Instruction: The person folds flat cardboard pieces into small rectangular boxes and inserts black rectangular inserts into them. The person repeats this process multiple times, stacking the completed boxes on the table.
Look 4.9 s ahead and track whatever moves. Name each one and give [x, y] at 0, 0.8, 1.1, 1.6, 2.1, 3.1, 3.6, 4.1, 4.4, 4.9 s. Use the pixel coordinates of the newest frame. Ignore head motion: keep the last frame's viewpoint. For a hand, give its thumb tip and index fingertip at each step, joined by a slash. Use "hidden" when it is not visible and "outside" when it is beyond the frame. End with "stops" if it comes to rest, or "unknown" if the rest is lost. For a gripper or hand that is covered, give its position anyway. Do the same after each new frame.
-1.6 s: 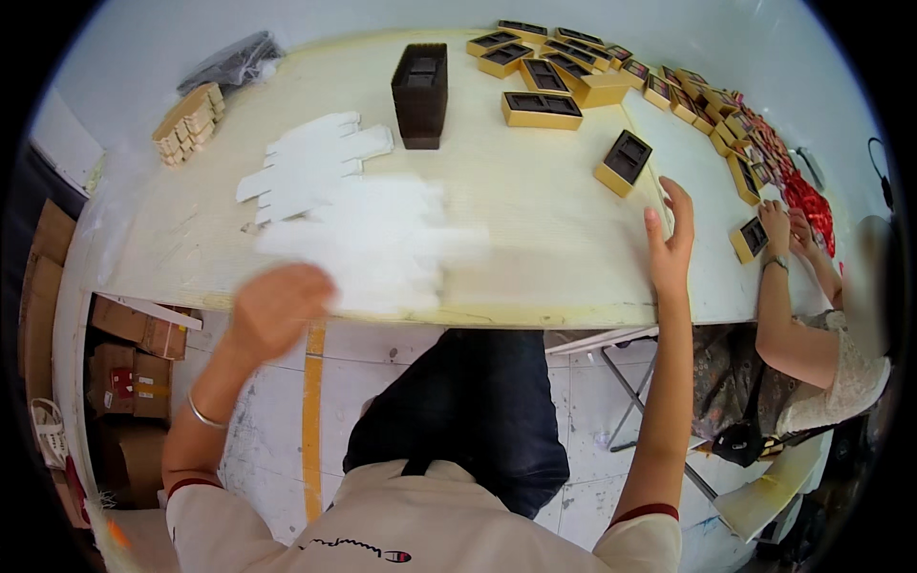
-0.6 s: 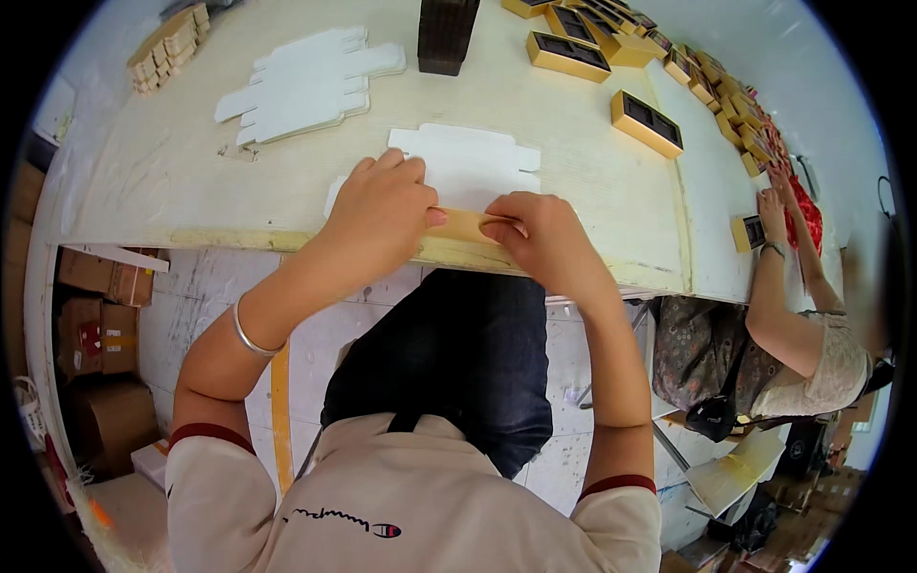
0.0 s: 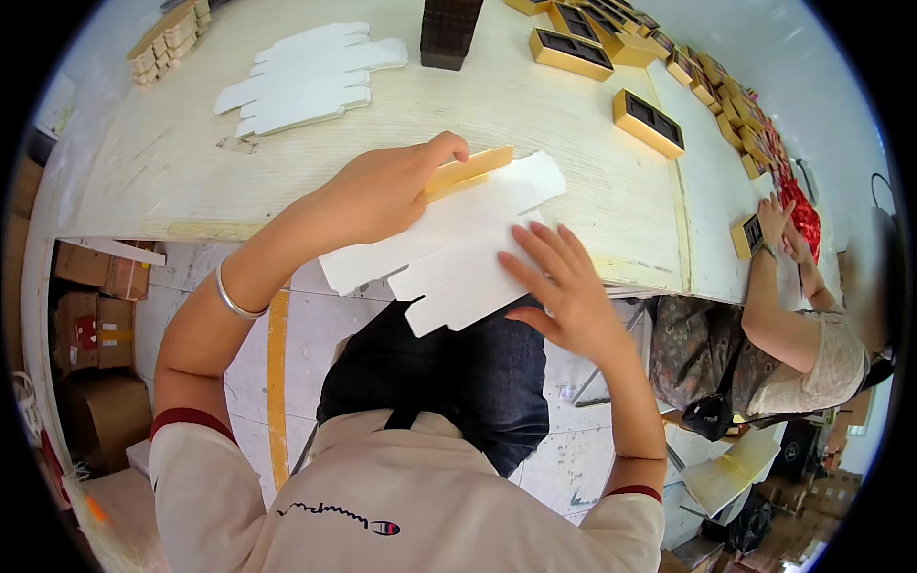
gold and white cardboard box: [447, 236] [457, 210] [455, 206] [475, 204] [483, 220] [499, 210] [503, 204] [500, 207] [506, 197] [502, 187]
left hand: [419, 190]/[449, 163] [459, 222]/[463, 202] [433, 245]/[424, 229] [470, 275]/[476, 256] [420, 269]/[437, 243] [489, 280]/[477, 265] [488, 264]/[489, 213] [479, 280]/[480, 255] [483, 267]/[490, 226] [490, 259]/[487, 229]
right hand: [527, 293]/[515, 246] [473, 267]/[465, 245] [475, 239]/[479, 229] [489, 275]/[494, 235] [489, 294]/[504, 255] [513, 287]/[507, 266] [500, 274]/[517, 245] [518, 285]/[511, 266] [509, 291]/[505, 240] [505, 260]/[506, 226]

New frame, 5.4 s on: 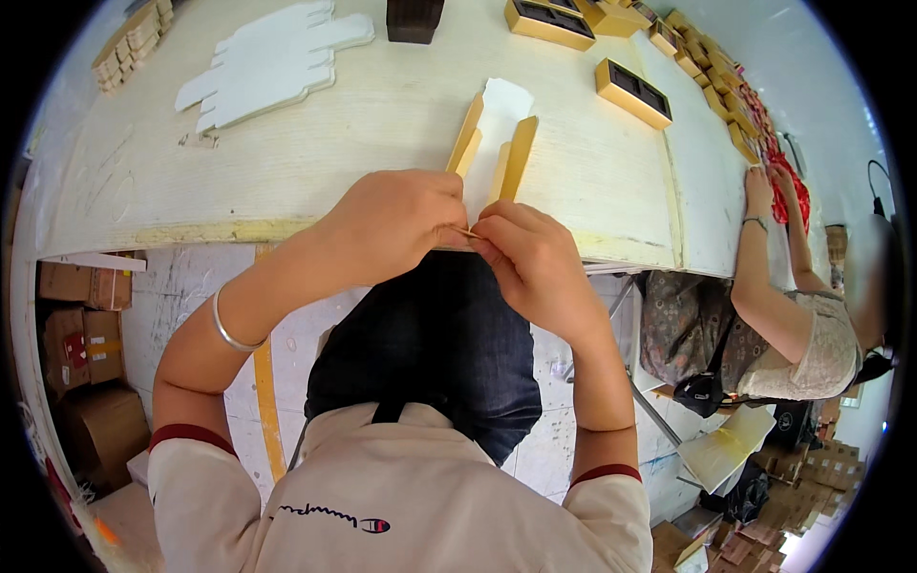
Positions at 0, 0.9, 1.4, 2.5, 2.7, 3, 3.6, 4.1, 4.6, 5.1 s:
gold and white cardboard box: [484, 169] [454, 191] [455, 173] [452, 171] [459, 184] [480, 190] [456, 167] [448, 166] [446, 170] [458, 200]
black plastic insert: hidden hidden hidden hidden hidden hidden outside outside outside [468, 182]
left hand: [456, 242]/[448, 235] [418, 267]/[417, 227] [450, 238]/[451, 227] [443, 242]/[433, 232] [423, 237]/[408, 227] [444, 252]/[432, 236] [423, 219]/[423, 164] [411, 210]/[408, 126] [400, 212]/[403, 130] [419, 226]/[453, 129]
right hand: [475, 257]/[474, 237] [514, 256]/[486, 216] [480, 253]/[481, 228] [459, 245]/[458, 229] [475, 227]/[467, 203] [515, 165]/[509, 149] [494, 140]/[525, 141] outside outside [533, 186]/[524, 190]

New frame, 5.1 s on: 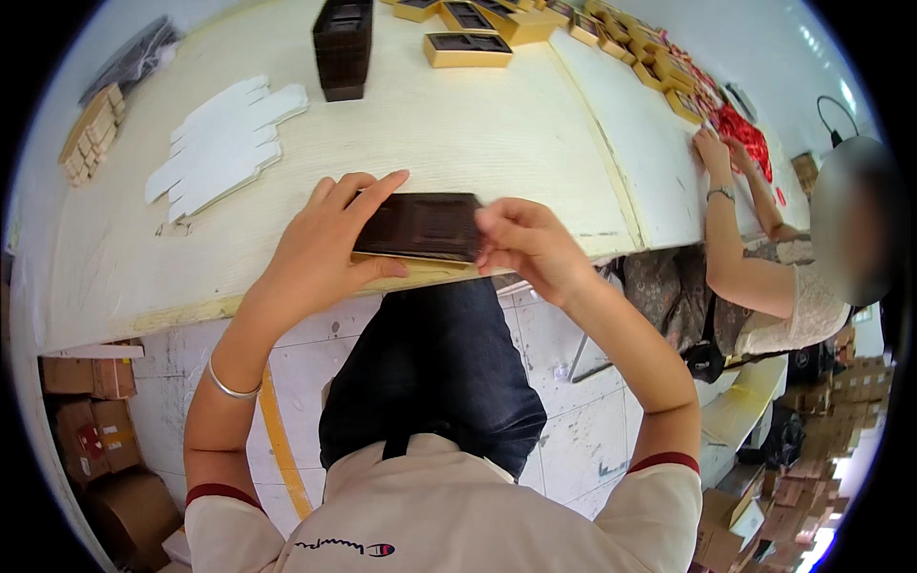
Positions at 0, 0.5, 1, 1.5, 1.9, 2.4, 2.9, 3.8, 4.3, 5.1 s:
gold and white cardboard box: [418, 241] [395, 246] [366, 244] [365, 254] [374, 269] outside outside hidden hidden hidden
black plastic insert: [418, 226] [414, 223] [382, 226] [374, 238] [381, 260] outside outside hidden hidden hidden
gold and white cardboard box: [223, 145] [223, 145] [223, 145] [223, 145] [223, 145] [223, 145] [215, 133] [373, 226] [377, 219] [395, 256]
left hand: [387, 273]/[398, 177] [410, 284]/[412, 187] [397, 259]/[393, 189] [399, 253]/[383, 188] [296, 273]/[287, 211] [213, 217]/[195, 173] [188, 226]/[186, 183] [341, 305]/[336, 293] [389, 291]/[384, 256] [357, 256]/[356, 225]
right hand: [482, 213]/[476, 217] [437, 259]/[426, 223] [426, 247]/[405, 219] [379, 310]/[402, 236] [408, 322]/[423, 264] [508, 222]/[523, 177] [489, 207]/[507, 180] [531, 206]/[539, 166] [439, 271]/[434, 235] [395, 318]/[383, 236]

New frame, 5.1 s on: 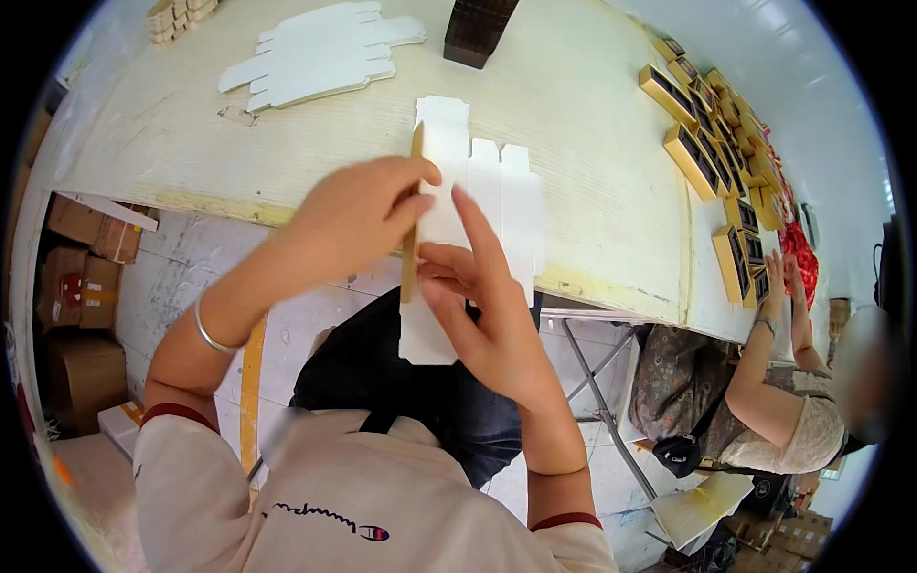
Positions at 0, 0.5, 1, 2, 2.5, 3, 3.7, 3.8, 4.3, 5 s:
gold and white cardboard box: [456, 229] [465, 254] [462, 243] [491, 231] [499, 218] [502, 206] [495, 195] [503, 194] [494, 207] [485, 198]
left hand: [419, 214]/[429, 183] [458, 195]/[493, 189] [460, 204]/[454, 211] [458, 286]/[484, 231] [481, 282]/[501, 239] [489, 259]/[476, 256] [484, 264]/[477, 253] [470, 259]/[470, 248] [450, 281]/[469, 243] [477, 261]/[477, 254]
right hand: [435, 290]/[458, 203] [505, 325]/[512, 299] [467, 302]/[478, 276] [493, 303]/[498, 268] [491, 278]/[502, 261] [508, 297]/[509, 269] [487, 278]/[493, 256] [493, 274]/[495, 251] [501, 294]/[502, 260] [510, 288]/[506, 252]

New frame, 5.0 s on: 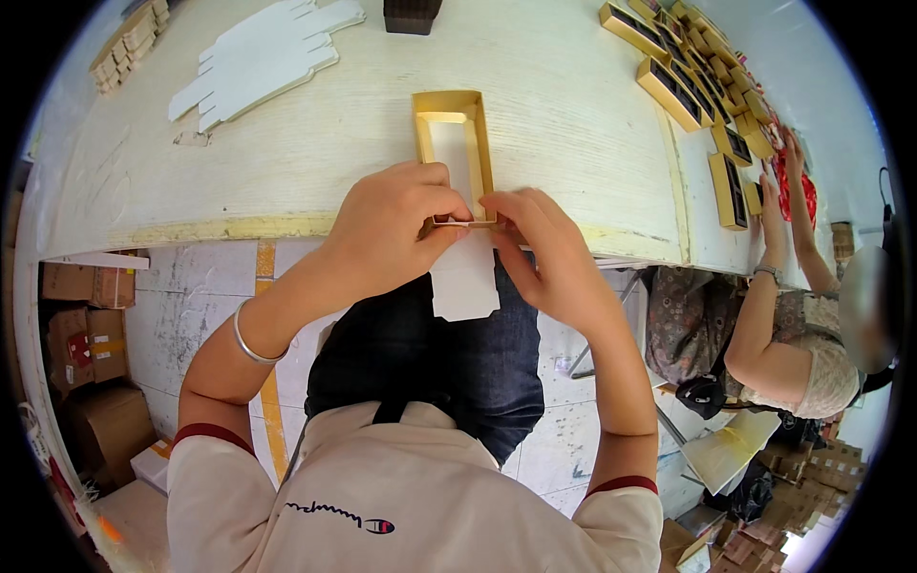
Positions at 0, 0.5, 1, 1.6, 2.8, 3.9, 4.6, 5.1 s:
gold and white cardboard box: [456, 165] [459, 162] [462, 164] [484, 174] [449, 161] [448, 178] [471, 155] [631, 68]
black plastic insert: hidden hidden hidden outside outside [452, 172] [473, 144] [638, 62]
left hand: [457, 231]/[455, 224] [457, 214]/[461, 178] [453, 237]/[443, 227] [483, 251]/[465, 239] [400, 198]/[385, 116] [441, 229]/[468, 119] [369, 371]/[436, 183] unknown
right hand: [497, 253]/[485, 216] [475, 213]/[483, 183] [469, 238]/[463, 215] [486, 126]/[484, 122] outside [506, 216]/[479, 176] [507, 212]/[514, 153] [605, 150]/[616, 123]

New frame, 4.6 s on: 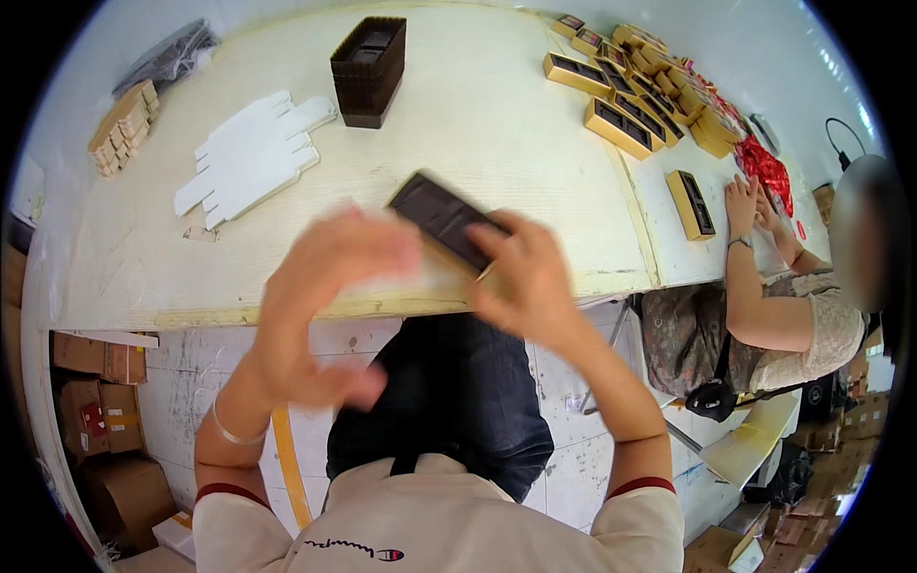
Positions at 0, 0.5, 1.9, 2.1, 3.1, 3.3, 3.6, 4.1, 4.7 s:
gold and white cardboard box: [449, 229] [581, 116] stops
black plastic insert: [449, 221] [585, 109] stops
gold and white cardboard box: [254, 156] [254, 156] [259, 151] [260, 153] [458, 256] [459, 249] [467, 245] [464, 284] [464, 265]
right hand: [486, 276]/[483, 224] [568, 200]/[574, 173] [562, 199]/[566, 177] [562, 198]/[566, 176] [492, 325]/[490, 300] [484, 288]/[491, 283] [459, 293]/[449, 256] [504, 327]/[503, 307] [482, 306]/[464, 285]

